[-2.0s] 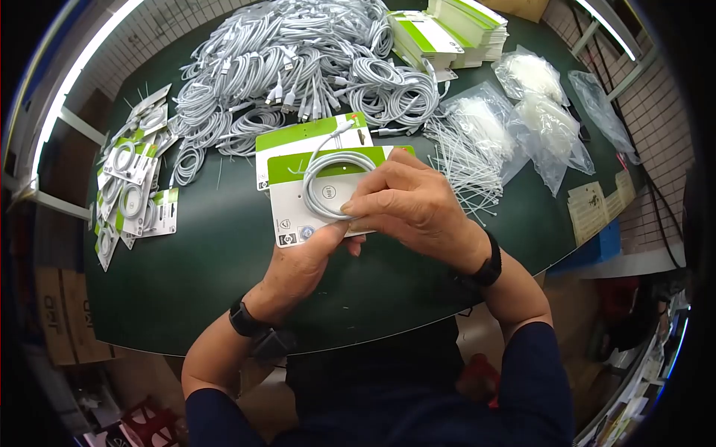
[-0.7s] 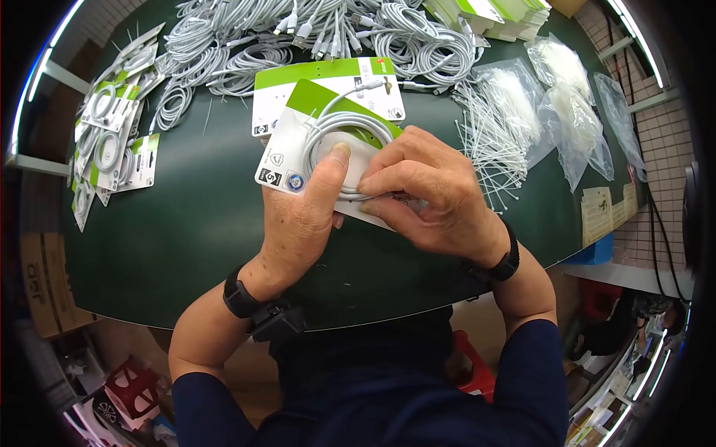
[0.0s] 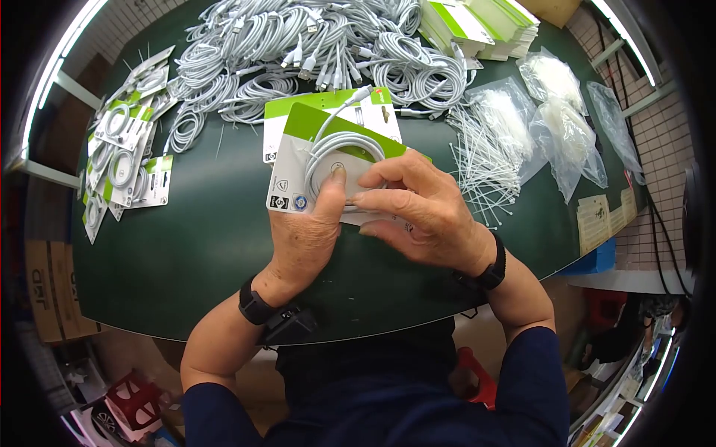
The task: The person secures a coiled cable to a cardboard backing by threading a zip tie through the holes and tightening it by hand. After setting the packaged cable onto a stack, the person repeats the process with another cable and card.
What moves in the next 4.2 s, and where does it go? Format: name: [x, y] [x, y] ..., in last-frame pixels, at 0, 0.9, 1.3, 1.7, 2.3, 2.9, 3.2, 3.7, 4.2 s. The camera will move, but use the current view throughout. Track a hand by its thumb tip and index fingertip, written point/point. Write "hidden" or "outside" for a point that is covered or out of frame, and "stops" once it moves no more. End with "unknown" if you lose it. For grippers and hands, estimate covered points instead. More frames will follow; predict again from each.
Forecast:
green and white backing card: [345, 167] [320, 151] [322, 149] [360, 199] [395, 243] [418, 286] [417, 290] [431, 313] [427, 314]
coiled white USB cable: [346, 170] [298, 148] [306, 149] [354, 202] [394, 258] [482, 286] [487, 298] [500, 345] [502, 346]
white zip tie: hidden [446, 165] [458, 127] [467, 127] [462, 126] [442, 175] [455, 189] [456, 230] [437, 257]
left hand: [337, 174]/[324, 143] [293, 147]/[284, 130] [302, 147]/[289, 128] [343, 198]/[332, 182] [377, 261]/[393, 233] [401, 294]/[415, 262] [391, 290]/[420, 266] [398, 314]/[429, 303] [398, 316]/[427, 304]
right hand: [372, 220]/[360, 198] [452, 167]/[458, 162] [467, 121]/[468, 113] [478, 125]/[478, 120] [489, 111]/[486, 112] [438, 150]/[436, 154] [430, 180]/[429, 174] [465, 227]/[473, 201] [441, 270]/[449, 239]

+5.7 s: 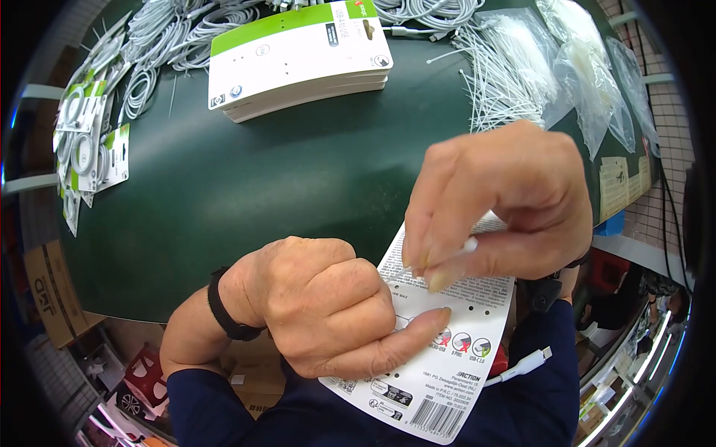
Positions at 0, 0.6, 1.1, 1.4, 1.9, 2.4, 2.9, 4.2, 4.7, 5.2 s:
green and white backing card: [436, 318] [427, 315] [310, 64] [309, 62] [309, 73] [304, 77] [307, 83] [284, 54] [284, 53] [313, 70]
coiled white USB cable: [524, 365] [536, 330] [294, 75] [297, 75] [298, 82] [306, 90] [315, 89] [287, 65] [286, 64] [315, 75]
white zip tie: [450, 257] [374, 227] [315, 204] [322, 191] [326, 183] [339, 179] [351, 173] [319, 201] [325, 201] [344, 97]
left hand: [387, 309]/[429, 300] [396, 295]/[429, 278] [281, 78]/[261, 54] [283, 77]/[267, 56] [288, 84]/[279, 69] [295, 92]/[290, 71] [304, 103]/[306, 83] [265, 87]/[253, 57] [263, 89]/[255, 58] [292, 99]/[291, 66]
right hand: [440, 268]/[441, 251] [447, 215]/[432, 172] [406, 227]/[388, 237] [355, 183]/[330, 174] [356, 159]/[335, 142] [334, 167]/[329, 159] [329, 155]/[333, 148] [306, 159]/[301, 159] [293, 192]/[298, 184] [323, 129]/[348, 105]

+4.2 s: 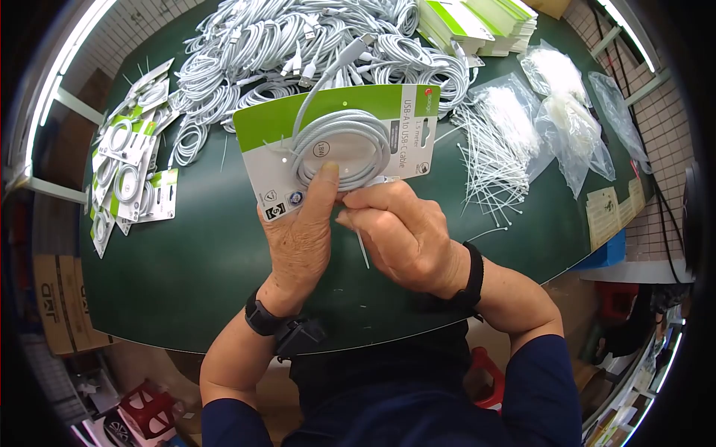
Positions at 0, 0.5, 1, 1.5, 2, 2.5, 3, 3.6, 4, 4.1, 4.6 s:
green and white backing card: [339, 143] [339, 142] [357, 156] [358, 153] [352, 149] [349, 146] [348, 145] [355, 152] [359, 153] [359, 151] [385, 175]
coiled white USB cable: [341, 151] [340, 150] [358, 159] [363, 162] [355, 160] [355, 159] [353, 160] [360, 159] [361, 158] [359, 155] [377, 182]
white zip tie: [361, 244] [367, 243] [379, 176] [378, 155] [361, 209] [361, 214] [365, 216] [363, 212] [362, 209] [358, 206] [375, 228]
left hand: [328, 165]/[316, 141] [327, 167]/[317, 142] [345, 175]/[341, 150] [349, 175]/[350, 153] [342, 176]/[337, 151] [341, 176]/[336, 152] [340, 175]/[338, 151] [349, 178]/[352, 166] [349, 180]/[351, 161] [345, 176]/[345, 155] [364, 197]/[352, 151]
right hand: [351, 216]/[353, 215] [343, 238]/[353, 230] [365, 196]/[383, 182] [380, 187]/[361, 174] [380, 222]/[363, 221] [379, 216]/[365, 219] [374, 203]/[368, 204] [375, 196]/[364, 196] [378, 199]/[366, 189] [379, 196]/[369, 183] [428, 142]/[415, 130]

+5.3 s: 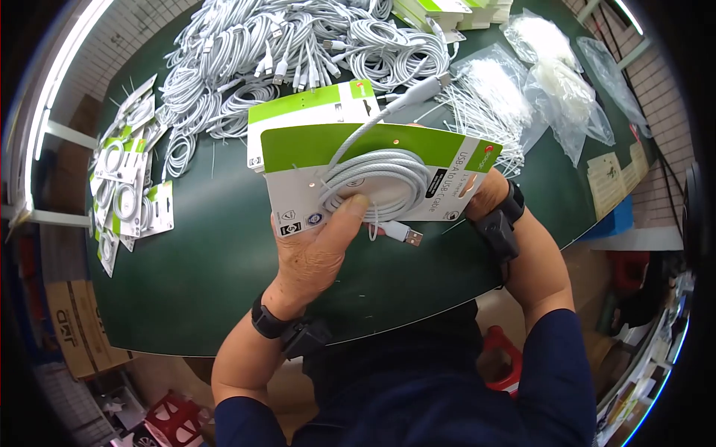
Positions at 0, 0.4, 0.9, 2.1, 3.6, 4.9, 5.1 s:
green and white backing card: [378, 177] [377, 174] [379, 169] [348, 169] [364, 175] [370, 166] [371, 166]
coiled white USB cable: [375, 186] [383, 189] [370, 179] [332, 177] [362, 185] [371, 181] [370, 182]
white zip tie: [373, 225] hidden hidden [392, 137] hidden [364, 151] [363, 154]
left hand: [357, 198]/[349, 167] [365, 201]/[365, 169] [350, 188]/[357, 153] [338, 183]/[334, 151] [335, 181]/[348, 139] [342, 179]/[352, 166] [343, 179]/[353, 166]
right hand: [421, 173]/[393, 146] [382, 180]/[360, 146] [380, 196]/[365, 147] [395, 120]/[400, 121] [379, 170]/[387, 156] [393, 172]/[399, 163] [394, 172]/[398, 163]

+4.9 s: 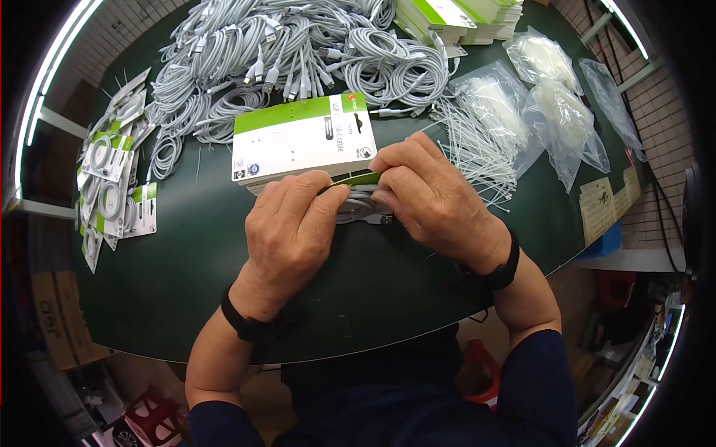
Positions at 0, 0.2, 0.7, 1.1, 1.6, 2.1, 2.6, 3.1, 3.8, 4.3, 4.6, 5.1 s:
green and white backing card: [357, 189] [358, 189] [368, 195] [369, 202] [370, 205] [386, 225] [399, 235] stops
coiled white USB cable: [357, 205] [356, 207] [358, 209] [358, 214] [359, 221] [376, 235] [387, 245] [392, 249] [389, 246] [390, 248] stops
white zip tie: [351, 173] [350, 176] [351, 180] [352, 182] [354, 185] [377, 194] [391, 203] [390, 211] [392, 210] [391, 216] hidden hidden
white zip tie: hidden hidden hidden hidden [433, 150] [423, 139] [431, 135] [419, 173] [383, 192] [380, 196] [383, 242] [386, 262]
left hand: [327, 200]/[338, 188] [328, 200]/[339, 189] [327, 210]/[338, 197] [325, 218]/[336, 204] [327, 222]/[339, 209] [343, 233]/[357, 223] [352, 241]/[366, 235] [360, 248]/[371, 238] [359, 245]/[372, 237] [358, 242]/[371, 238] [359, 245]/[372, 239] [360, 245]/[369, 246]
right hand: [381, 196]/[388, 189] [382, 196]/[387, 189] [418, 151]/[425, 140] [449, 153]/[461, 145] [440, 160]/[452, 159] [438, 137]/[443, 137] [441, 118]/[441, 124] [420, 125]/[417, 130] [386, 154]/[382, 156] [376, 168]/[375, 171] [371, 209]/[371, 207] [379, 225]/[374, 224]

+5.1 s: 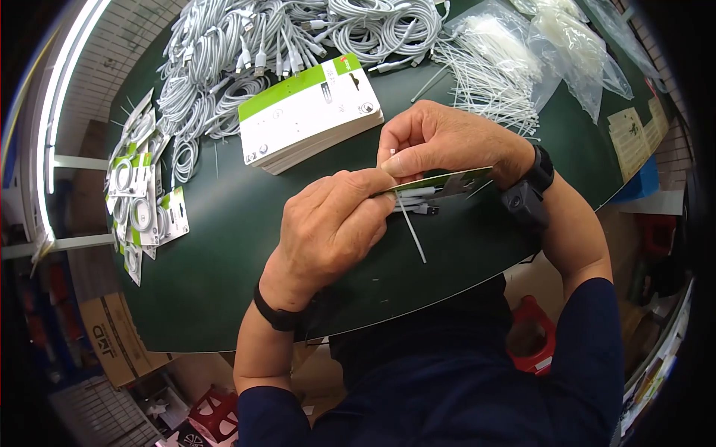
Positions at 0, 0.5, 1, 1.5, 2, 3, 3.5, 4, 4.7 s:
green and white backing card: [416, 188] [412, 203] [393, 210] [376, 212] [378, 214] [389, 221] [385, 221] [383, 217] [376, 213]
coiled white USB cable: [408, 202] [396, 217] [378, 216] [372, 211] [374, 212] [387, 218] [382, 218] [378, 214] [371, 211]
white zip tie: [405, 215] [388, 180] [358, 146] [355, 157] [358, 150] [356, 164] [352, 155] [353, 162] [378, 227]
left hand: [376, 201]/[381, 199] [370, 208]/[374, 200] [353, 204]/[356, 189] [353, 198]/[354, 181] [352, 202]/[356, 187] [361, 206]/[364, 192] [359, 205]/[363, 192] [360, 197]/[361, 184] [353, 196]/[359, 181]
right hand: [390, 176]/[387, 177] [385, 179]/[380, 176] [384, 137]/[376, 121] [377, 191]/[343, 162] [367, 182]/[346, 158] [352, 155]/[356, 152] [348, 150]/[349, 142] [354, 160]/[340, 154] [378, 208]/[352, 208]

